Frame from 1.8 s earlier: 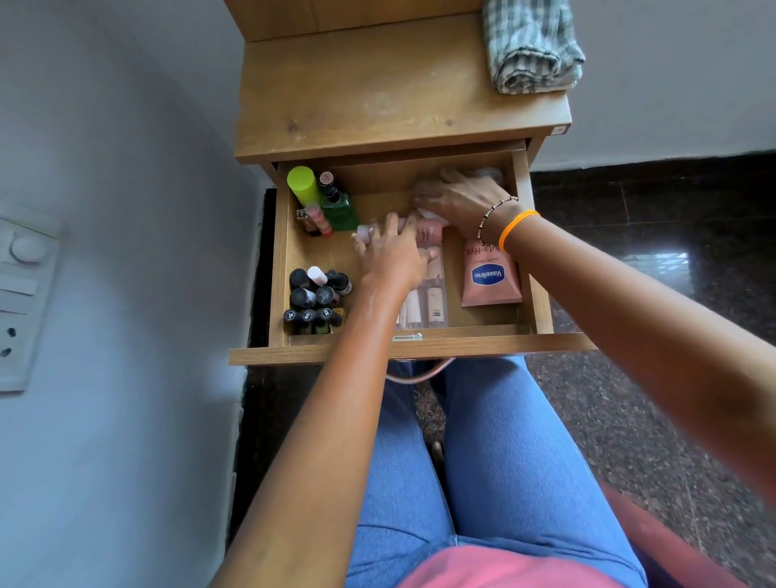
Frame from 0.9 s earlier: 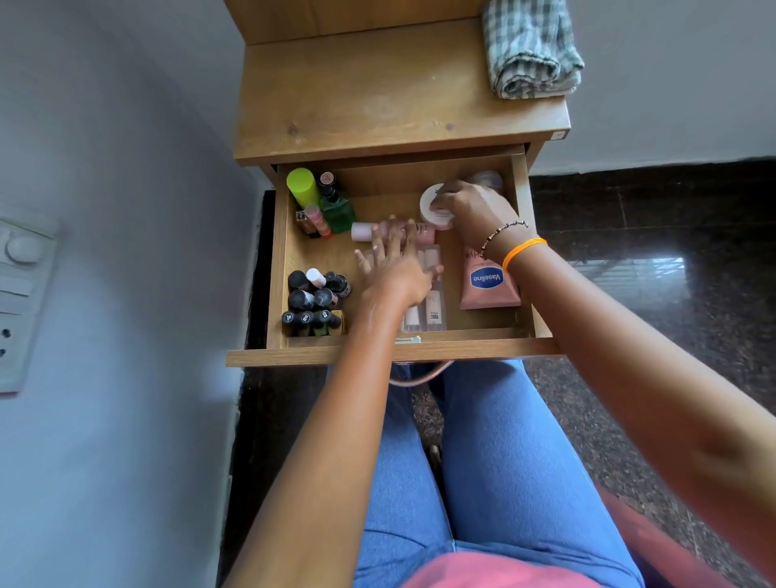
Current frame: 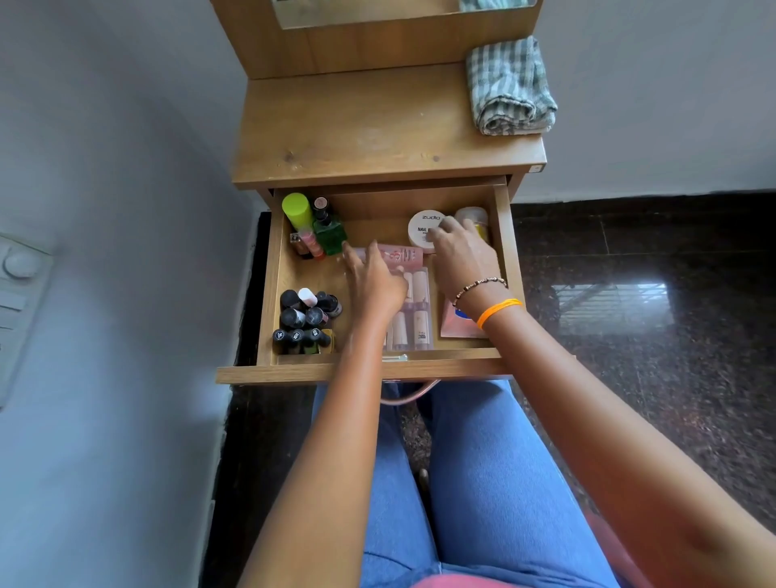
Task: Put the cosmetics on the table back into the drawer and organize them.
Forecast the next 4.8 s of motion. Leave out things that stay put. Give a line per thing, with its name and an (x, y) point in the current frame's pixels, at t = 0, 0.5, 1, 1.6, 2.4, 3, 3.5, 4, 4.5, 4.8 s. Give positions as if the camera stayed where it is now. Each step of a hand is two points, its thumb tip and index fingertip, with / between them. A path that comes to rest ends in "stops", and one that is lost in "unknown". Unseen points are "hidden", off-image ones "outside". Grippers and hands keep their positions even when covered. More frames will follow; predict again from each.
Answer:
small pink bottle with lilac cap: (390, 256) (383, 256) (408, 231) (437, 290) (437, 289) (436, 294) (431, 294) (430, 295) (432, 308) (431, 313)
clear plastic case of cosmetic tubes: (401, 308) (401, 308) (401, 308) (392, 310) (387, 310) (382, 310) stops
left hand: (395, 266)/(370, 238) (373, 272)/(353, 238) (382, 280)/(372, 240) (414, 327)/(408, 256) (445, 319)/(436, 259) (446, 324)/(439, 256) (423, 336)/(418, 256) (424, 331)/(420, 262) (417, 339)/(409, 262) (412, 338)/(410, 262)
right hand: (445, 246)/(435, 234) (405, 250)/(407, 242) (420, 242)/(427, 229) (446, 269)/(463, 259) (455, 253)/(468, 212) (457, 234)/(473, 211) (473, 231)/(481, 217) (461, 255)/(462, 223) (429, 287)/(426, 254) (433, 306)/(429, 258)

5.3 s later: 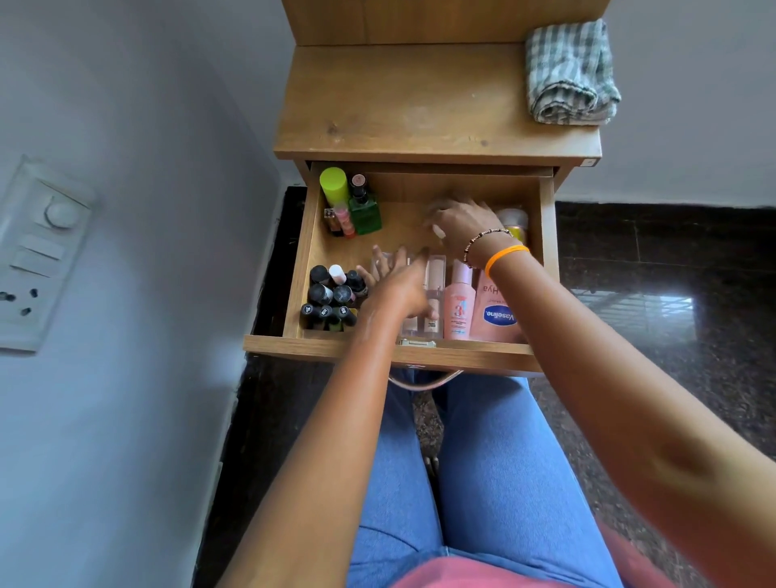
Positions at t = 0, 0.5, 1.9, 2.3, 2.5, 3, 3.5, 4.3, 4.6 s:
small pink bottle with lilac cap: (458, 304) (458, 304) (460, 284) (466, 269) stops
round white nail polish remover tub: (449, 219) (469, 218) stops
clear plastic case of cosmetic tubes: (407, 296) (408, 296) (409, 279) stops
left hand: (432, 312)/(424, 244) (411, 311)/(426, 241) (419, 301)/(436, 240) (425, 310)/(432, 277) (330, 277)/(350, 261) (315, 263)/(330, 250) (306, 246)/(324, 222) (308, 233)/(326, 212) (308, 228)/(316, 215)
right hand: (441, 227)/(424, 220) (464, 273)/(456, 248) (456, 305)/(458, 246) (451, 310)/(432, 291) (394, 283)/(378, 267) (371, 280)/(364, 277) (384, 232)/(386, 211) (362, 230)/(376, 210) (360, 229)/(374, 210)

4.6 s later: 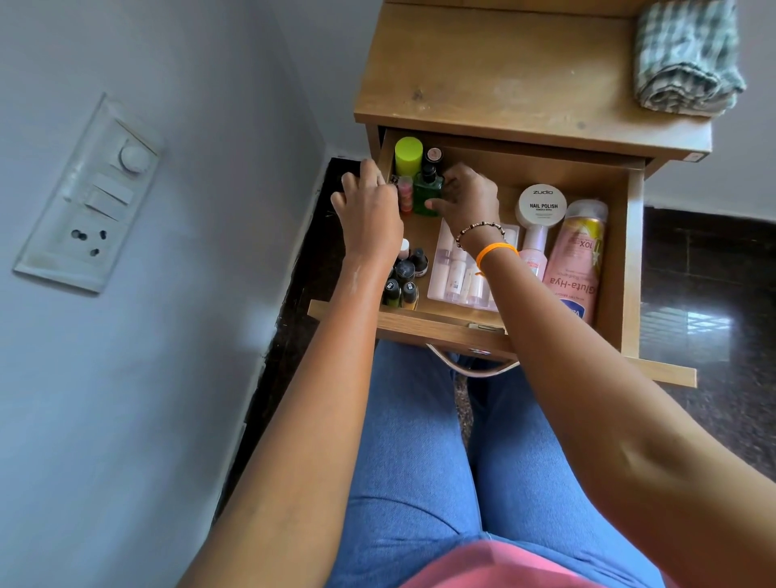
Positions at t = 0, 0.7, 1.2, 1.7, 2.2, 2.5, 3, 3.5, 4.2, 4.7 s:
left hand: (379, 199)/(386, 186) (388, 199)/(398, 186) (385, 201)/(388, 193) (385, 205)/(399, 196) (355, 264)/(378, 246) (356, 269)/(374, 249) (370, 271)/(378, 260) (383, 277)/(387, 269) (402, 283)/(393, 265) (379, 247)/(403, 223)
right hand: (427, 206)/(442, 187) (427, 207)/(443, 187) (428, 209)/(442, 182) (431, 215)/(451, 185) (443, 258)/(428, 246) (425, 263)/(418, 251) (436, 253)/(422, 244) (416, 266)/(399, 255) (420, 273)/(406, 250) (443, 256)/(422, 241)

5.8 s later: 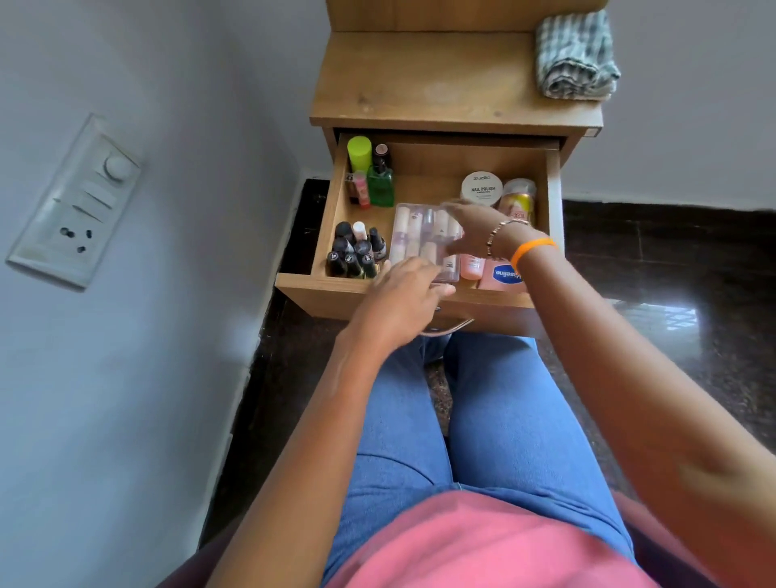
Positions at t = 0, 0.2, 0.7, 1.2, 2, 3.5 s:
wooden drawer: (439, 218) (439, 218) (439, 218) (440, 220) (441, 206) (447, 148)
left hand: (448, 280)/(443, 260) (447, 286)/(444, 265) (448, 287)/(445, 269) (450, 285)/(449, 266) (446, 277)/(421, 214) (415, 124)/(427, 117)
right hand: (441, 250)/(444, 203) (432, 267)/(434, 192) (436, 270)/(433, 200) (461, 267)/(458, 217) (466, 297)/(454, 216) (484, 157)/(483, 127)

